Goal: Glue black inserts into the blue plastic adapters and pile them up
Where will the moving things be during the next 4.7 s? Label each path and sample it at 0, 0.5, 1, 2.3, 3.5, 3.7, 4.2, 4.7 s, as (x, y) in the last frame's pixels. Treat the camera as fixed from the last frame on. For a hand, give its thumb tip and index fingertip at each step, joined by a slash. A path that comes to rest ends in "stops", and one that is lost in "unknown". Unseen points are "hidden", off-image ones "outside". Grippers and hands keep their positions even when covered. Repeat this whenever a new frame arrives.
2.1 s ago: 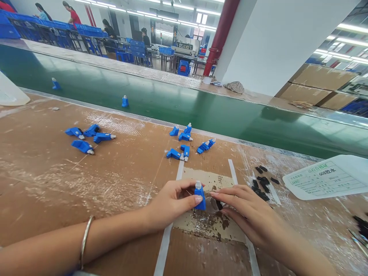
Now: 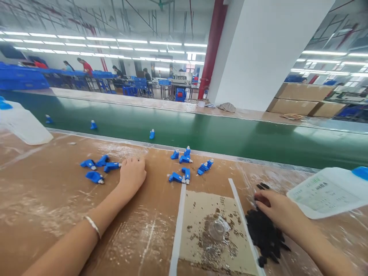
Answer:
blue plastic adapter: (152, 134) (155, 133) (159, 136) (202, 217) (199, 218) (190, 198) (158, 164) (149, 160)
left hand: (143, 166)/(145, 159) (165, 142)/(161, 137) (167, 137)/(166, 135) (211, 230)/(209, 214) (214, 238)/(212, 207) (198, 206)/(197, 192) (164, 164)/(162, 157) (153, 160)/(152, 152)
right hand: (260, 200)/(254, 201) (247, 198)/(243, 203) (248, 198)/(242, 200) (234, 235)/(224, 219) (215, 267)/(200, 233) (243, 206)/(235, 195) (257, 203)/(254, 206) (256, 206)/(252, 205)

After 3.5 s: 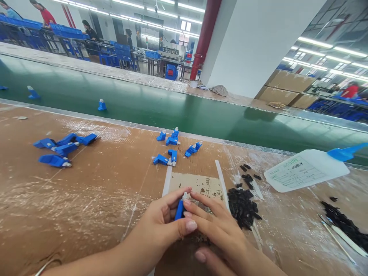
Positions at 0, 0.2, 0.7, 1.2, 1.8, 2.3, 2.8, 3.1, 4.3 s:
blue plastic adapter: (181, 208) (171, 185) (135, 145) (125, 142) (88, 151) stops
blue plastic adapter: (161, 159) (161, 159) (161, 159) (161, 159) (161, 159) (163, 165) (166, 172) (180, 198) (183, 210)
small black insert: hidden hidden hidden hidden (229, 199) (207, 208) (212, 205) (219, 203) (188, 210)
left hand: (197, 223)/(197, 190) (181, 190)/(182, 175) (146, 147)/(144, 139) (133, 142)/(132, 133) (140, 148)/(144, 146) (167, 169)/(171, 161) (170, 167)/(170, 165) (190, 192)/(192, 189) (187, 197)/(196, 200)
right hand: (196, 250)/(183, 217) (227, 187)/(220, 177) (238, 182)/(235, 185) (237, 186)/(233, 185) (228, 200)/(221, 192) (216, 206)/(201, 198) (218, 207)/(207, 190) (221, 205)/(215, 184) (228, 200)/(222, 183)

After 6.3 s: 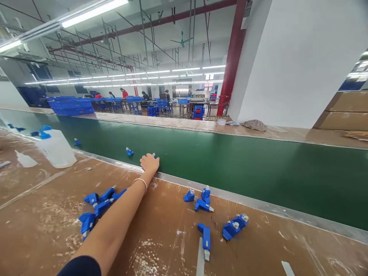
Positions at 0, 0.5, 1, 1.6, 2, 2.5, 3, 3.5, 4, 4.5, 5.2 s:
blue plastic adapter: (154, 156) hidden hidden (201, 254) stops
blue plastic adapter: (129, 152) (141, 148) (150, 175) outside hidden hidden hidden hidden hidden outside (148, 237)
left hand: (156, 154)/(150, 153) (144, 148)/(140, 147) unknown

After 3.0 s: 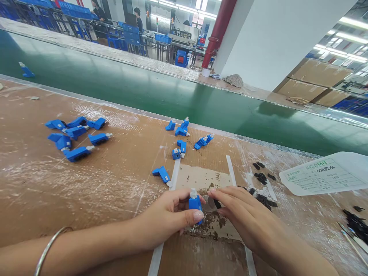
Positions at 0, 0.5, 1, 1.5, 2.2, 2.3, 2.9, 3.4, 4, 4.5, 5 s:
blue plastic adapter: (176, 153) (176, 153) (176, 153) (176, 153) (176, 153) (176, 153) (175, 153) (175, 156) (191, 195) (202, 217) (199, 215)
blue plastic adapter: (195, 206) (200, 223) (198, 222) (173, 176) (132, 142) (127, 138) stops
small black insert: (217, 203) (212, 222) (207, 224) hidden hidden hidden hidden hidden hidden hidden hidden
small black insert: hidden hidden hidden hidden hidden hidden hidden hidden (216, 205) (220, 219) (221, 207)
left hand: (208, 215)/(205, 212) (213, 229)/(211, 230) (208, 224)/(215, 230) (189, 171)/(182, 180) (148, 141)/(146, 135) (162, 156)/(163, 151) (175, 158)/(178, 149) (180, 156)/(170, 156) (202, 193)/(196, 192) (214, 218)/(206, 215) (211, 211)/(206, 211)
right hand: (226, 208)/(209, 194) (225, 226)/(222, 192) (217, 229)/(204, 205) (263, 187)/(256, 184) (248, 183)/(241, 183) (245, 180)/(240, 182) (247, 182)/(250, 189) (240, 195)/(230, 190) (225, 207)/(208, 200) (223, 222)/(220, 194) (225, 210)/(220, 184)

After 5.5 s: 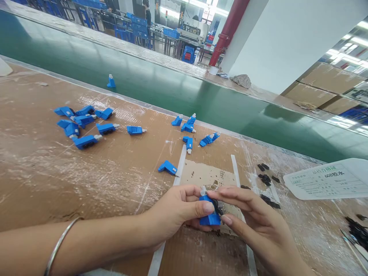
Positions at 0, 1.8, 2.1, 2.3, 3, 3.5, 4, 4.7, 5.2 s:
blue plastic adapter: (208, 209) hidden hidden hidden (97, 128) stops
blue plastic adapter: (111, 82) (111, 82) (137, 71) (144, 75) (210, 198) (206, 203) (216, 218) (204, 204) (178, 151)
small black insert: hidden hidden hidden hidden (225, 196) (222, 198) (226, 219) hidden hidden
left hand: (220, 205)/(212, 206) (147, 102)/(142, 96) (147, 89)/(142, 85) (151, 87)/(149, 85) (207, 197)/(206, 179) (209, 204)/(207, 183) (217, 222)/(214, 185) (218, 216)/(217, 188) (182, 150)/(179, 141)

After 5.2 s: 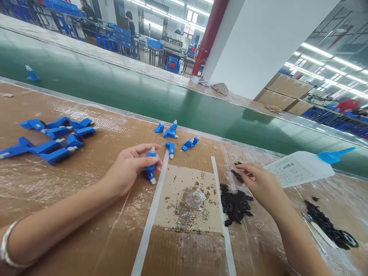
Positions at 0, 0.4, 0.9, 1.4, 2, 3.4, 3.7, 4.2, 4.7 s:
blue plastic adapter: (151, 176) (151, 176) (151, 176) (142, 174) (160, 169) (177, 209) (181, 219) (180, 217) (180, 224)
blue plastic adapter: (151, 159) (122, 130) (106, 132) (90, 135) stops
small black insert: hidden hidden hidden hidden (222, 185) (201, 204) (195, 214) hidden hidden
left hand: (160, 157)/(159, 149) (131, 134)/(131, 126) (107, 140)/(114, 134) (144, 176)/(152, 180) (157, 169)/(163, 166) (165, 195)/(189, 185) (171, 206)/(193, 187) (171, 205)/(190, 184) (175, 214)/(192, 202)
right hand: (239, 170)/(232, 170) (236, 174)/(228, 175) (237, 173)/(230, 178) (223, 169)/(227, 171) (224, 188)/(220, 181) (206, 204)/(196, 193) (200, 218)/(202, 223) (195, 222)/(182, 212) (194, 233)/(177, 216)

